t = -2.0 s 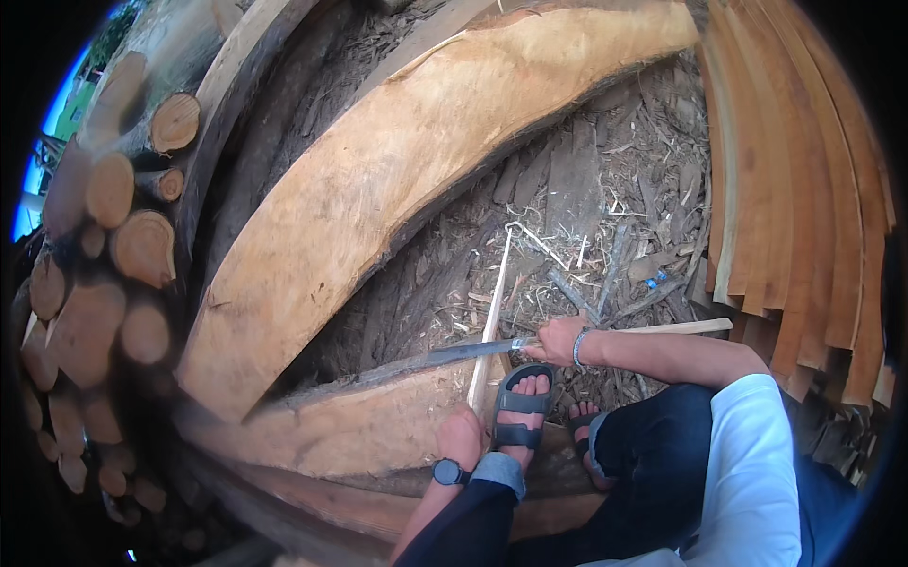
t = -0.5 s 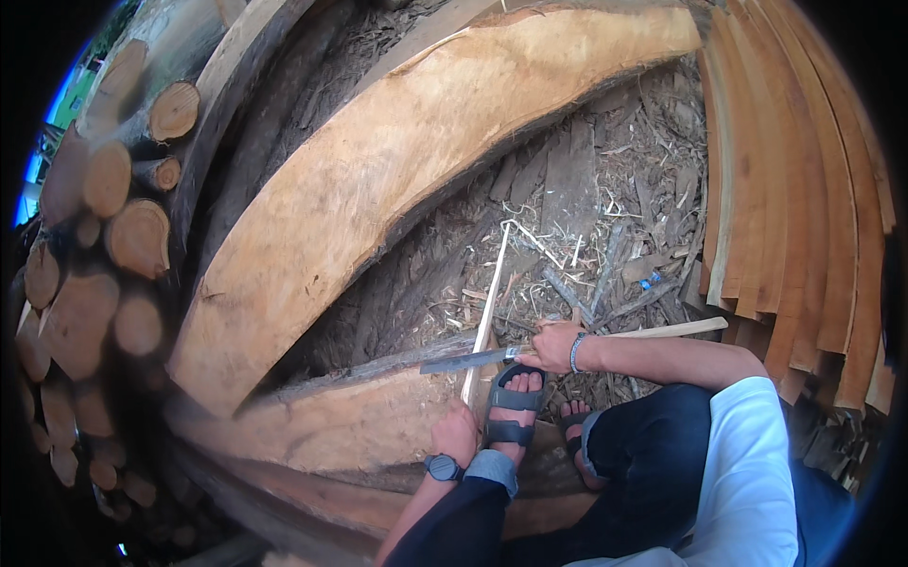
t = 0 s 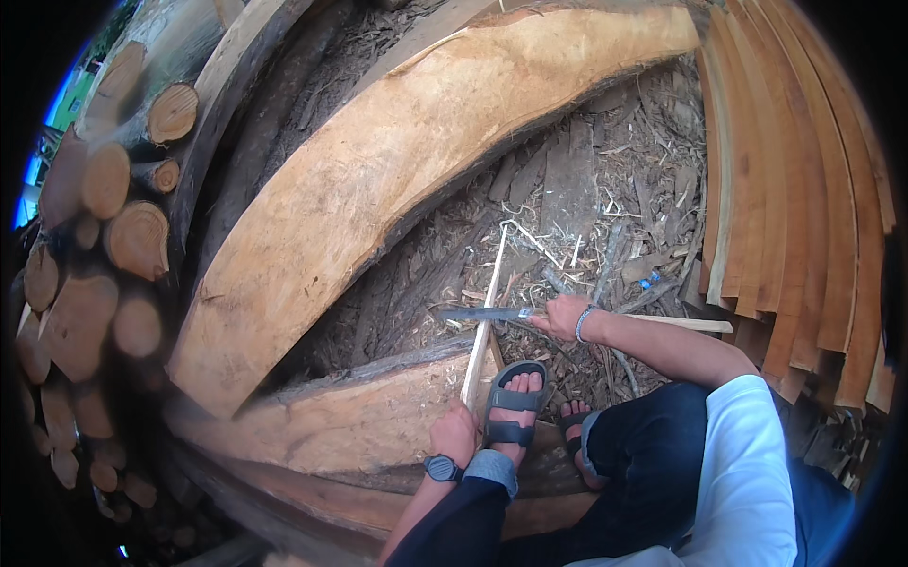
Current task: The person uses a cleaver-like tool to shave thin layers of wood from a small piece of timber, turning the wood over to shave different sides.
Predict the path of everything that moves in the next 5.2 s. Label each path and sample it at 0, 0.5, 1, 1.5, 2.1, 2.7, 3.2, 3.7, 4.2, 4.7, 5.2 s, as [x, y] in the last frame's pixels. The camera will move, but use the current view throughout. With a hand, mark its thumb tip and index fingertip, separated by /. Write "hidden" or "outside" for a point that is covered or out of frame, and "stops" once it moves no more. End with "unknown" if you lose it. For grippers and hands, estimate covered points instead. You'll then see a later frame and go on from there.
long-handled cleaver knife: [515, 313] [517, 311] [513, 327] [514, 317] [517, 305] [512, 325] [506, 345] [526, 279] [517, 293] [510, 325] [530, 281]
right hand: [530, 320]/[560, 323] [532, 317]/[560, 319] [528, 331]/[558, 328] [526, 323]/[557, 325] [529, 317]/[560, 317] [525, 330]/[555, 325] [524, 341]/[552, 338] [538, 295]/[566, 297] [529, 299]/[561, 298] [525, 330]/[553, 326] [539, 290]/[568, 295]

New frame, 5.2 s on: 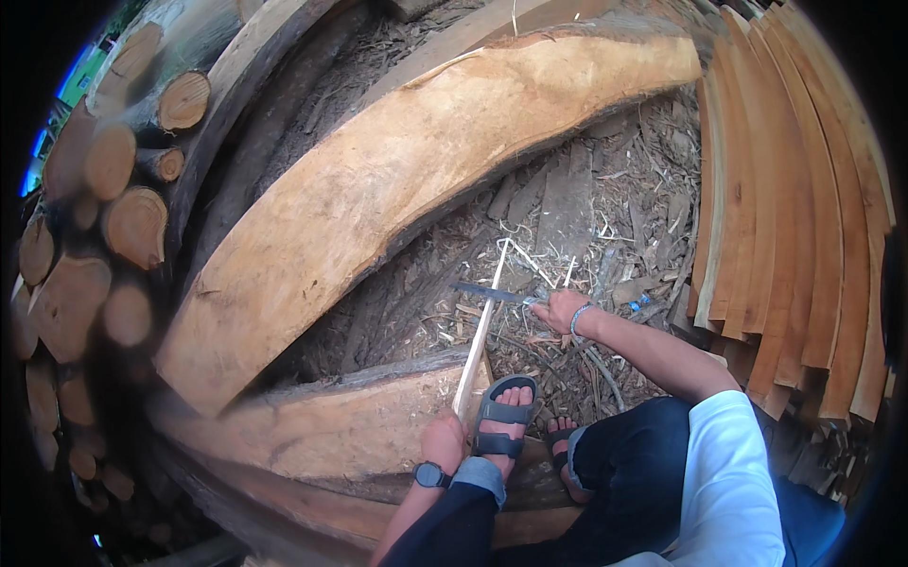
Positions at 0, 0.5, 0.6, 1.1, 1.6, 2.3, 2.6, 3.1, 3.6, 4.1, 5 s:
long-handled cleaver knife: [521, 299] [485, 373] [484, 368] [487, 366] [508, 315] [489, 360] [484, 366] [490, 355] [494, 363] [520, 313] [486, 374]
right hand: [529, 309]/[557, 315] [500, 376]/[531, 367] [499, 372]/[530, 363] [507, 362]/[536, 358] [517, 337]/[544, 332] [507, 361]/[537, 359] [500, 374]/[530, 366] [506, 360]/[537, 354] [507, 366]/[537, 360] [532, 323]/[561, 325] [503, 374]/[535, 369]

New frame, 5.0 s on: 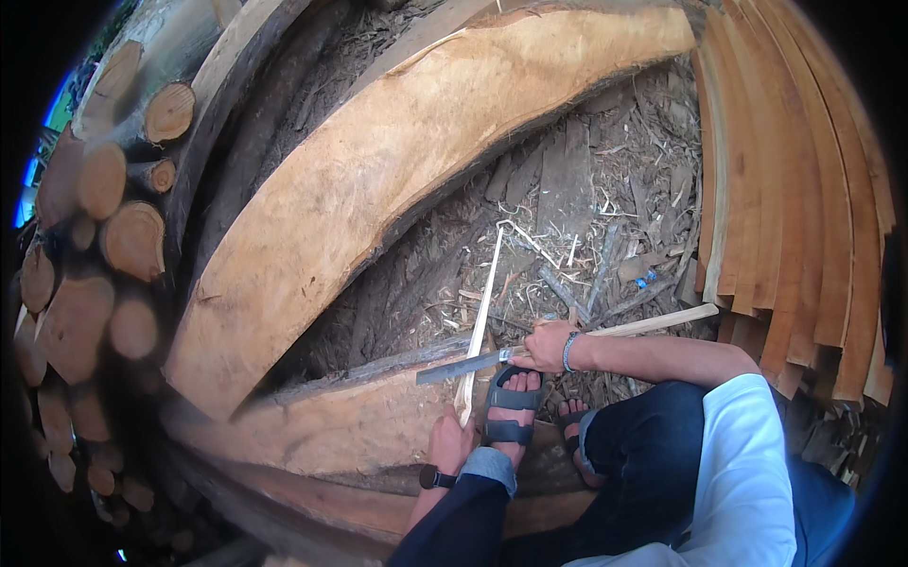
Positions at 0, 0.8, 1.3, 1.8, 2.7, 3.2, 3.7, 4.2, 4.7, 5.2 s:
long-handled cleaver knife: [495, 359] [496, 356] [518, 308] [510, 340] [514, 322] [505, 349] [496, 369] [499, 365] [511, 337] [523, 304]
right hand: [513, 358]/[545, 351] [513, 360]/[544, 349] [534, 316]/[565, 317] [529, 339]/[557, 336] [528, 326]/[556, 322] [520, 352]/[555, 345] [513, 372]/[543, 364] [518, 364]/[549, 357] [530, 342]/[561, 340] [533, 321]/[564, 324]

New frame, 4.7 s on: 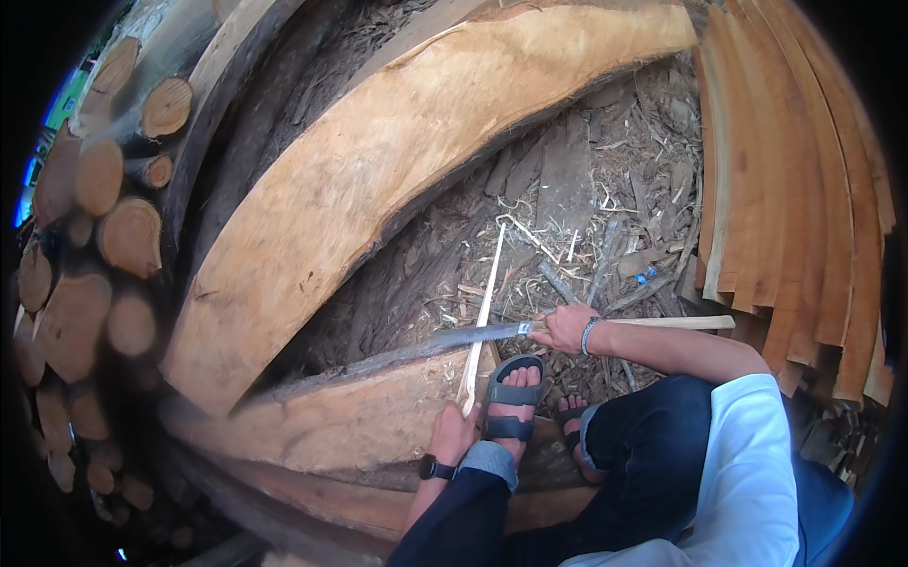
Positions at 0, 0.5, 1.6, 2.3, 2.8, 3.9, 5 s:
long-handled cleaver knife: [515, 330] [527, 297] [518, 328] [510, 328] [504, 332] [509, 332] [519, 295]
thin tapered wooden stick: [480, 329] [484, 324] [485, 336] [481, 339] [477, 337] [472, 343] [467, 352]
left hand: [483, 400]/[462, 413] [480, 403]/[460, 413] [479, 413]/[455, 420] [478, 412]/[457, 422] [477, 408]/[461, 415] [471, 412]/[465, 429] [457, 423]/[465, 439]
right hand: [534, 335]/[565, 335] [537, 315]/[568, 319] [535, 323]/[564, 327] [526, 330]/[555, 327] [520, 341]/[549, 337] [529, 329]/[558, 330] [530, 302]/[560, 309]

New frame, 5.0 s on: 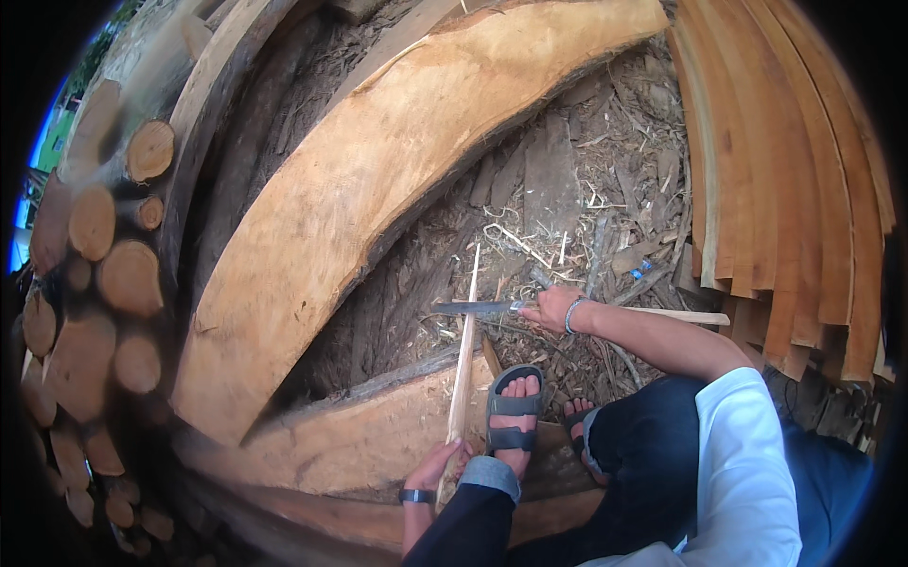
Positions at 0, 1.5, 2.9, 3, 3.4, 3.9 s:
long-handled cleaver knife: [508, 306] [512, 294] [497, 347] [495, 340] [502, 321] [499, 355]
right hand: [520, 313]/[552, 316] [519, 309]/[551, 312] [513, 354]/[543, 345] [512, 344]/[543, 336] [514, 333]/[545, 328] [520, 343]/[550, 336]

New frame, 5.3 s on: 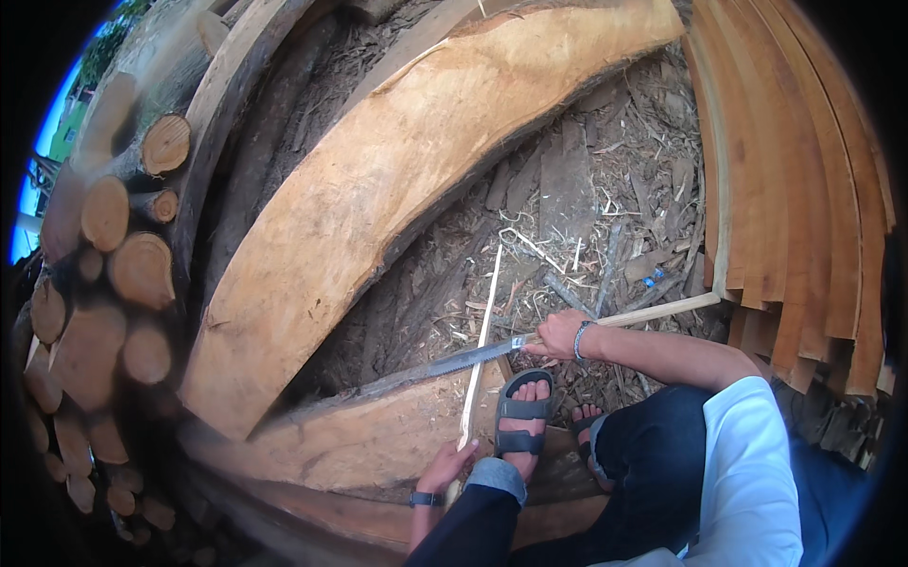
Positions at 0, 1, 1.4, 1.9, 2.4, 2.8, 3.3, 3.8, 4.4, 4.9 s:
long-handled cleaver knife: [508, 346] [528, 310] [528, 360] [542, 321] [539, 331] [538, 326] [541, 318] [533, 358] [541, 338] [543, 319]
right hand: [524, 353]/[555, 345] [542, 315]/[576, 322] [543, 364]/[572, 360] [556, 338]/[580, 339] [548, 336]/[574, 338] [551, 336]/[576, 340] [552, 328]/[575, 333] [546, 355]/[572, 353] [551, 334]/[577, 335] [557, 325]/[580, 328]

